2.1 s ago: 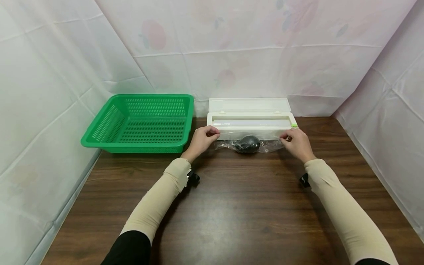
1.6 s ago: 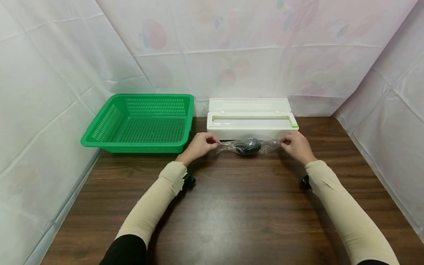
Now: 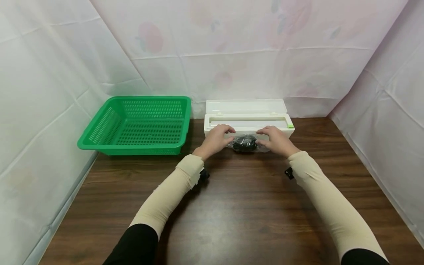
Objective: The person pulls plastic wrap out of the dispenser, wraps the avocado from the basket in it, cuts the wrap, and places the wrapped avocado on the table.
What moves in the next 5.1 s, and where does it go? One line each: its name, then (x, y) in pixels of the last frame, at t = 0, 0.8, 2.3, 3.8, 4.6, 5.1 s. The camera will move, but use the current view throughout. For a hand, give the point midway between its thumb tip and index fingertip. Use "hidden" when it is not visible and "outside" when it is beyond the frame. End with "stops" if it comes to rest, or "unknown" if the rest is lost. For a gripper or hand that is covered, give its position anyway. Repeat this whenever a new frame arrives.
left hand: (230, 135) (239, 142) (238, 143) (237, 144) (236, 141) (224, 123)
right hand: (251, 137) (244, 143) (244, 145) (239, 144) (238, 145) (234, 142)

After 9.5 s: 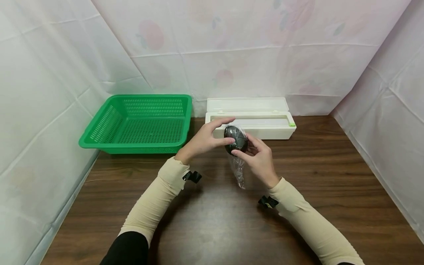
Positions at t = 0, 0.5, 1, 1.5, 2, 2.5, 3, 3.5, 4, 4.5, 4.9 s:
left hand: (230, 129) (231, 133) (231, 134) (230, 133) (228, 136) (224, 135) (228, 137) (230, 131) (230, 134) stops

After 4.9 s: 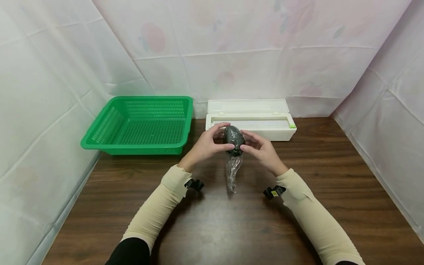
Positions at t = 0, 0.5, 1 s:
dark green avocado: (234, 141) (226, 132) (221, 126)
sheet of clear plastic wrap: (233, 152) (228, 144) (225, 139)
left hand: (228, 134) (219, 125) (212, 119)
right hand: (236, 139) (234, 143) (224, 157)

